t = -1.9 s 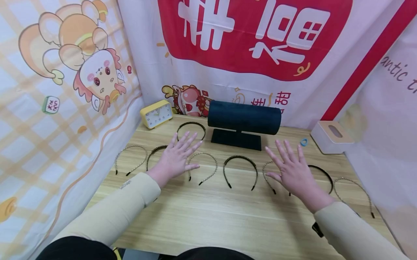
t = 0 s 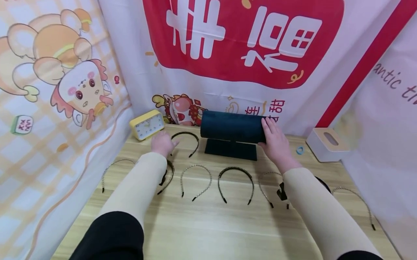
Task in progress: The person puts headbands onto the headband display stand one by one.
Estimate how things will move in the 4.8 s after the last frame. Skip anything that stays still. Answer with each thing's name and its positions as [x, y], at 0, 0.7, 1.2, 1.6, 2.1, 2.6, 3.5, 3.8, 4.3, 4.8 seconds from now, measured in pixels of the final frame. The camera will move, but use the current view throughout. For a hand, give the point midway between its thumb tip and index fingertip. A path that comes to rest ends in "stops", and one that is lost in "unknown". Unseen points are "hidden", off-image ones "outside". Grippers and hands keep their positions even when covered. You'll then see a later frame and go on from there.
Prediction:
dark brown and gold braided headband: [186, 132] [187, 132] [188, 128] [187, 120] [185, 120] [178, 129] [197, 123] [203, 122] [212, 123] [212, 123]
left hand: [171, 138] [167, 144] [173, 136] [176, 119] [180, 113] [175, 110] [194, 113] [200, 114] [209, 119] [211, 123]

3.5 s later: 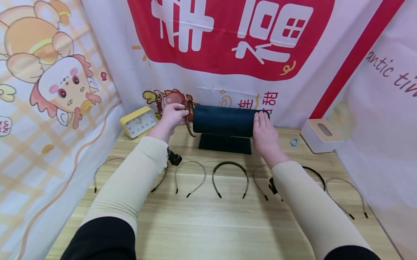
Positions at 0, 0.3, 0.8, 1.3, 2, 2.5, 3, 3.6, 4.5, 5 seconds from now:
dark brown and gold braided headband: [187, 118] [193, 118] [203, 119] [203, 119] [219, 120] [227, 123] stops
left hand: [185, 109] [191, 110] [200, 114] [202, 118] [217, 122] [226, 123] [228, 123] [189, 120] [106, 163] [96, 171]

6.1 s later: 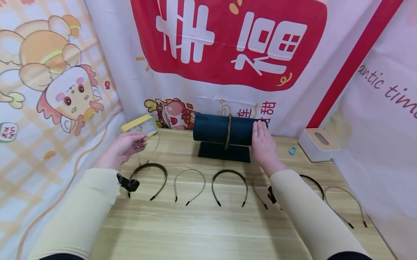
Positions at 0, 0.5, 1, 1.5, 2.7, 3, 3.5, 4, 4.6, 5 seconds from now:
thin pale twisted headband: [152, 133] [173, 131] [182, 124] [191, 123] [203, 122] [200, 124] [196, 125] [195, 124] [202, 126] [203, 127]
left hand: [143, 135] [168, 132] [179, 122] [190, 118] [204, 122] [201, 120] [196, 120] [194, 117] [199, 115] [204, 119]

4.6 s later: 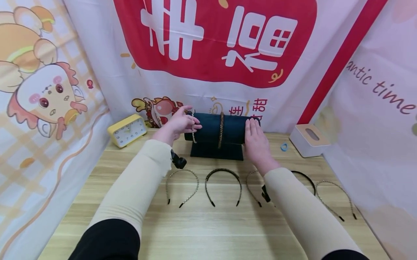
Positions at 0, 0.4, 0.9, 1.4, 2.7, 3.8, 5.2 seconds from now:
thin pale twisted headband: [194, 126] [194, 126] [198, 128] [201, 128] [214, 129] stops
dark brown and gold ridged headband: [131, 170] [131, 170] [131, 170] [131, 170] [131, 170] [138, 164] [171, 122]
left hand: [190, 114] [195, 119] [197, 125] [201, 128] [158, 140] [128, 165] [164, 125]

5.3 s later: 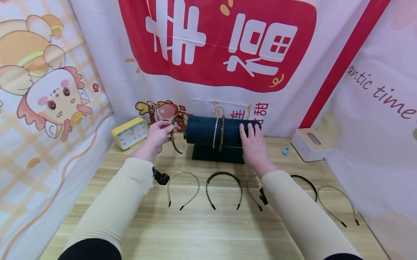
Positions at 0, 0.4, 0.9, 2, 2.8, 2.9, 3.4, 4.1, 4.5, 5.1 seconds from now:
dark brown and gold ridged headband: [174, 126] [187, 128] [201, 130] [208, 131] [212, 132] stops
thin pale twisted headband: [184, 172] [184, 172] [184, 172] [184, 172] [184, 172] [184, 172] [183, 172] [182, 172] [180, 166] [176, 148]
left hand: [169, 125] [184, 121] [197, 123] [206, 133] [175, 132] [172, 142] [176, 172] [173, 173] [171, 166] [169, 150]

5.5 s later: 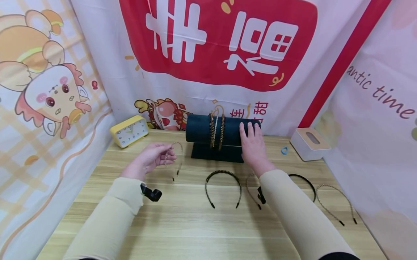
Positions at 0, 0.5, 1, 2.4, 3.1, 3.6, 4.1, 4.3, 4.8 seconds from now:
thin pale twisted headband: [178, 144] [175, 145] [175, 134] [199, 126] [202, 128] [206, 129] stops
left hand: [171, 147] [172, 145] [169, 133] [198, 119] [200, 130] [205, 128] [205, 125] [203, 132] [210, 171]

